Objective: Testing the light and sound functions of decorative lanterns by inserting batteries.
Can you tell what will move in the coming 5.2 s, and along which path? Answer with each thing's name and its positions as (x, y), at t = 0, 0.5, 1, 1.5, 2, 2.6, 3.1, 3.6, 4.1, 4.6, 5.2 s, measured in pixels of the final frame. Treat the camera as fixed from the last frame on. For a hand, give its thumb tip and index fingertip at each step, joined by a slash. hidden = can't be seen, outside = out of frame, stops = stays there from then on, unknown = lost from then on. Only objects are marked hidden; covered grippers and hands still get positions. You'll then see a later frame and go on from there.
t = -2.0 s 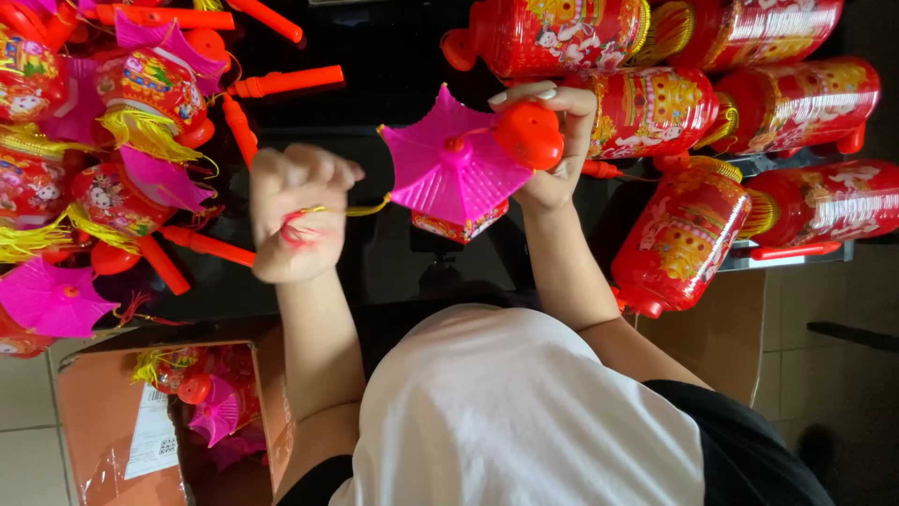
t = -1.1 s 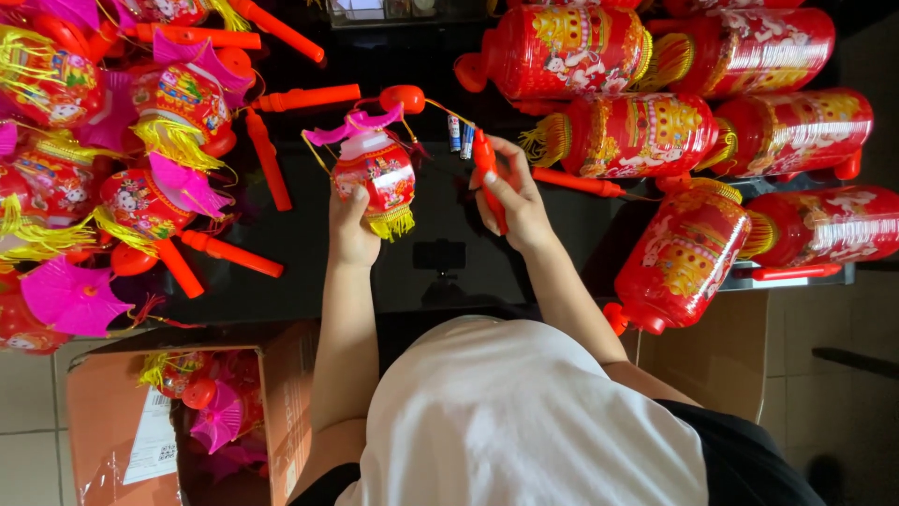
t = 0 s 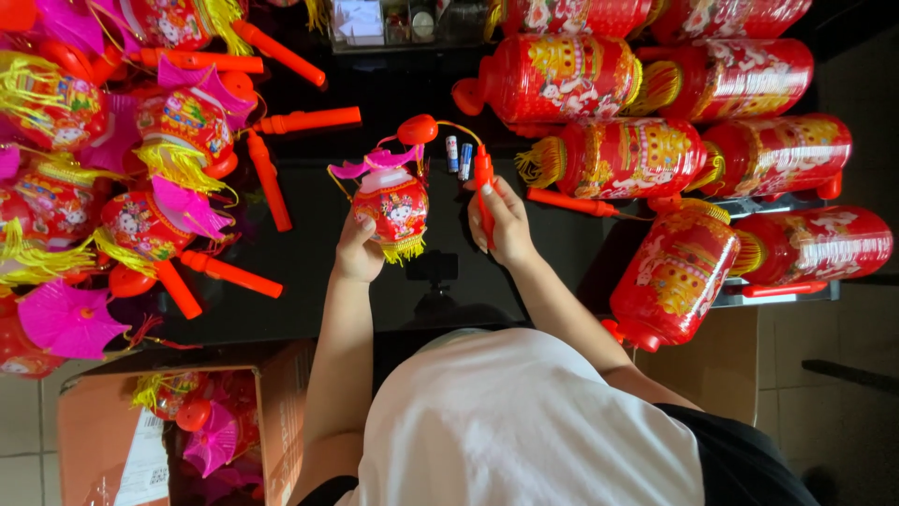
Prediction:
red tubular lantern handle: (485, 200) (480, 206) (480, 209) (480, 209) (477, 209) (472, 213) (464, 208) (473, 216) (473, 215) (462, 202) (471, 195)
left hand: (371, 218)/(379, 177) (363, 218)/(383, 175) (364, 216)/(375, 187) (364, 216)/(379, 187) (368, 213)/(383, 186) (399, 237)/(361, 204) (456, 247)/(450, 239) (466, 180)/(463, 176) (463, 188)/(469, 169) (431, 181)/(432, 164) (425, 171)/(427, 157)
right hand: (488, 185)/(468, 185) (481, 189)/(462, 195) (477, 196)/(462, 195) (482, 193)/(463, 197) (474, 196)/(460, 193) (468, 200)/(455, 201) (460, 206)/(448, 210) (470, 198)/(457, 211) (459, 214)/(452, 212) (455, 208)/(458, 183) (483, 195)/(488, 177)

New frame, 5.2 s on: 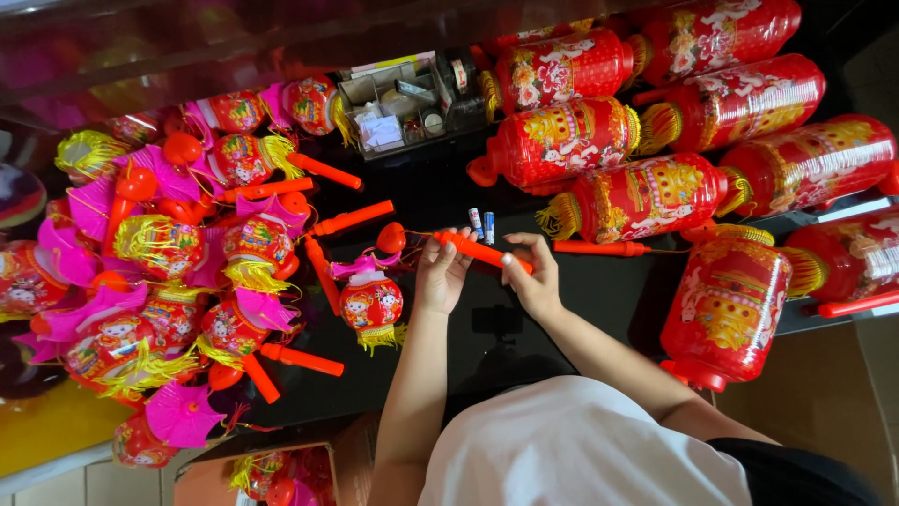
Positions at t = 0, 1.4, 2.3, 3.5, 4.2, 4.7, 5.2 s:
red tubular lantern handle: (496, 257) (489, 248) (490, 250) (474, 246) (443, 257) (446, 257) (458, 258)
left hand: (452, 243)/(452, 231) (445, 239)/(446, 227) (445, 239)/(446, 228) (462, 243)/(451, 240) (431, 239)/(435, 241) (436, 240)/(439, 240) (456, 241)/(453, 243)
right hand: (506, 257)/(509, 239) (504, 252)/(510, 232) (506, 249)/(503, 240) (485, 261)/(489, 248) (462, 236)/(469, 207) (471, 232)/(470, 212) (492, 224)/(495, 212)

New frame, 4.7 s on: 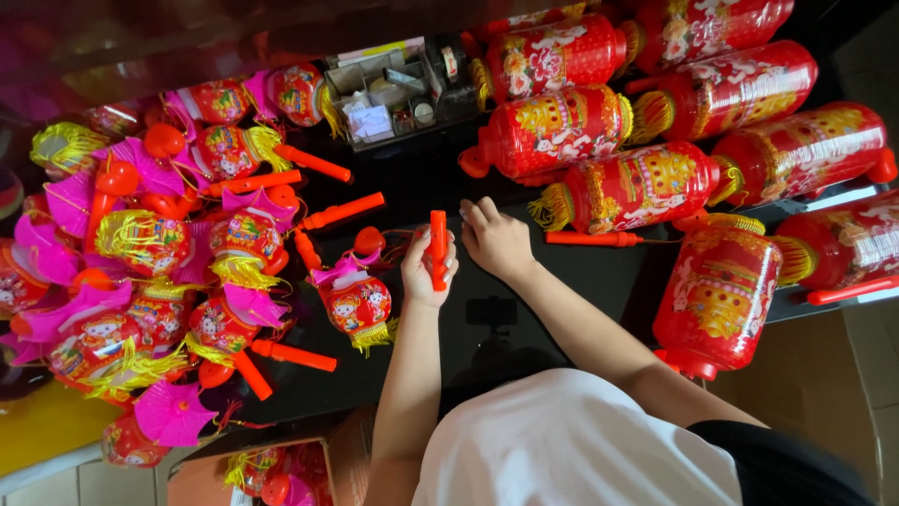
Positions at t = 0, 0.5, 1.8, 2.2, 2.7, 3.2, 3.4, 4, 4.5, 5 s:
red tubular lantern handle: (438, 250) (450, 251) (453, 243) (454, 242) (455, 248) (459, 252) (461, 254) (466, 258) (468, 259) (472, 265)
white AA battery: hidden (482, 215) hidden hidden hidden (500, 206) (505, 204) (506, 205) (512, 200) (501, 210)
blue AA battery: (476, 221) (471, 224) hidden (480, 216) (478, 212) (482, 212) (488, 218) (491, 219) (495, 214) (490, 224)
left hand: (428, 233)/(431, 233) (448, 233)/(445, 236) (448, 232)/(441, 238) (451, 231)/(444, 235) (455, 233)/(448, 240) (459, 237)/(452, 244) (463, 240)/(455, 246) (471, 246)/(457, 251) (475, 251)/(455, 255) (482, 258)/(459, 257)
right hand: (463, 224)/(462, 204) (484, 216)/(487, 204) (479, 227)/(481, 213) (480, 221)/(480, 205) (486, 213)/(483, 204) (494, 209)/(504, 188) (498, 204)/(505, 190) (504, 202)/(507, 190) (510, 198)/(514, 187) (501, 209)/(504, 196)

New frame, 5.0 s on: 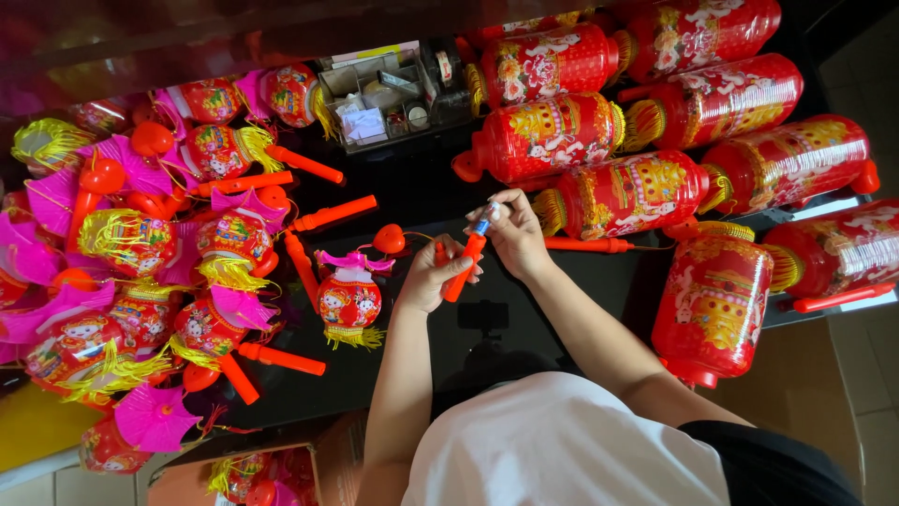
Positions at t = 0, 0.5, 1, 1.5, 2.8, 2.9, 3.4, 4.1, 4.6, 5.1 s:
red tubular lantern handle: (464, 267) (461, 269) (452, 238) (465, 238) (467, 248) (465, 250) (467, 250) (470, 254) stops
white AA battery: (493, 212) (490, 217) (445, 219) hidden hidden hidden hidden hidden hidden hidden
left hand: (474, 260)/(450, 259) (473, 259)/(451, 254) (457, 238)/(434, 245) (420, 230)/(420, 229) (441, 233)/(429, 212) (443, 233)/(433, 214) (448, 238)/(437, 211) (449, 242)/(441, 216) stops
right hand: (493, 211)/(496, 199) (486, 219)/(488, 200) (445, 270)/(446, 221) (464, 251)/(464, 229) (462, 255)/(462, 232) (457, 260)/(461, 235) (468, 248)/(460, 232) (465, 253)/(453, 235) (468, 250)/(459, 258) (467, 251)/(454, 247)

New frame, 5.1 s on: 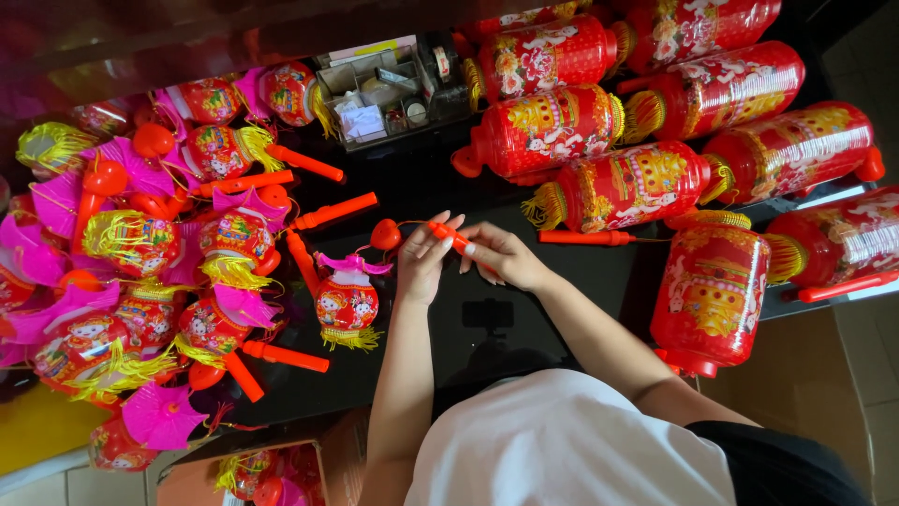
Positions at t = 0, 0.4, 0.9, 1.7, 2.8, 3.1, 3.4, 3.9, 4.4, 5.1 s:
small red lantern with pink roof: (346, 301) (346, 301) (346, 301) (346, 301) (346, 301) (346, 301) (346, 301) (361, 286) (389, 270) (410, 274)
red tubular lantern handle: (475, 253) (473, 253) (478, 259) (485, 268) (472, 258) (473, 259) (482, 261) (490, 265) (494, 261) (493, 253)
left hand: (449, 242)/(444, 213) (450, 239)/(441, 212) (453, 241)/(443, 217) (452, 249)/(447, 223) (452, 238)/(455, 220) (454, 238)/(456, 220) (464, 242)/(457, 222) (384, 307)/(324, 280) (417, 279)/(362, 251) (388, 288)/(413, 265)
right hand: (467, 246)/(455, 242) (465, 240)/(465, 265) (464, 251)/(459, 250) (473, 243)/(464, 261) (468, 238)/(466, 262) (469, 240)/(466, 261) (469, 238)/(466, 244) (474, 234)/(470, 241) (486, 229)/(479, 238) (491, 218)/(483, 225)

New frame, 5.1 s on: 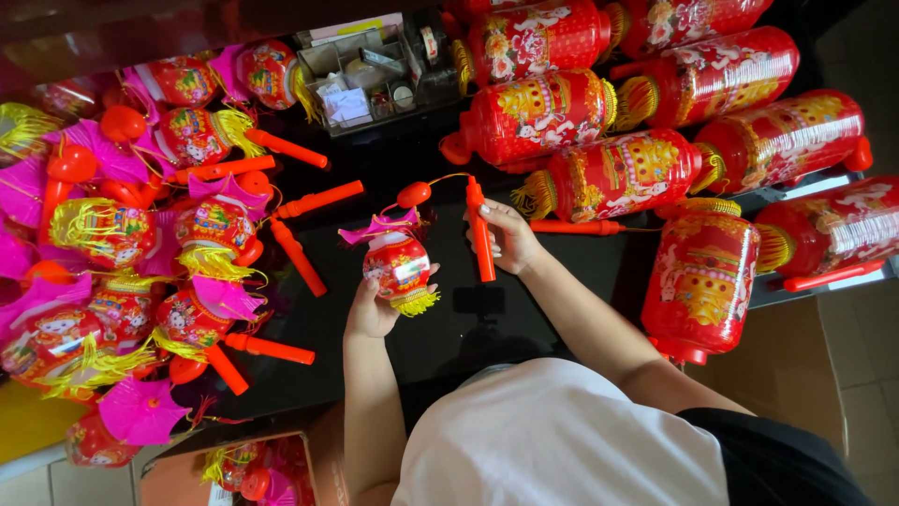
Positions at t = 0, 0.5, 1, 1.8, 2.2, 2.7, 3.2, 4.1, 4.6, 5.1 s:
small red lantern with pink roof: (396, 264) (404, 260) (398, 274) (414, 299) (407, 271) (362, 264) stops
red tubular lantern handle: (482, 243) (481, 242) (474, 231) (487, 230) (491, 250) (483, 245) (474, 245) (469, 234) stops
left hand: (374, 279)/(400, 255) (402, 280)/(392, 242) (430, 281)/(381, 262) (421, 284)/(384, 258) (390, 273)/(392, 267) (429, 315)/(432, 288) (446, 223)/(450, 207) (433, 227)/(437, 206) (424, 225)/(430, 207) (419, 228)/(426, 208)
right hand: (479, 207)/(471, 214) (481, 205)/(475, 215) (473, 251)/(474, 225) (481, 251)/(488, 229) (498, 214)/(469, 243) (482, 227)/(462, 224) (480, 230)/(467, 249) (475, 236)/(478, 221) (469, 242)/(473, 226) (465, 247)/(471, 228)

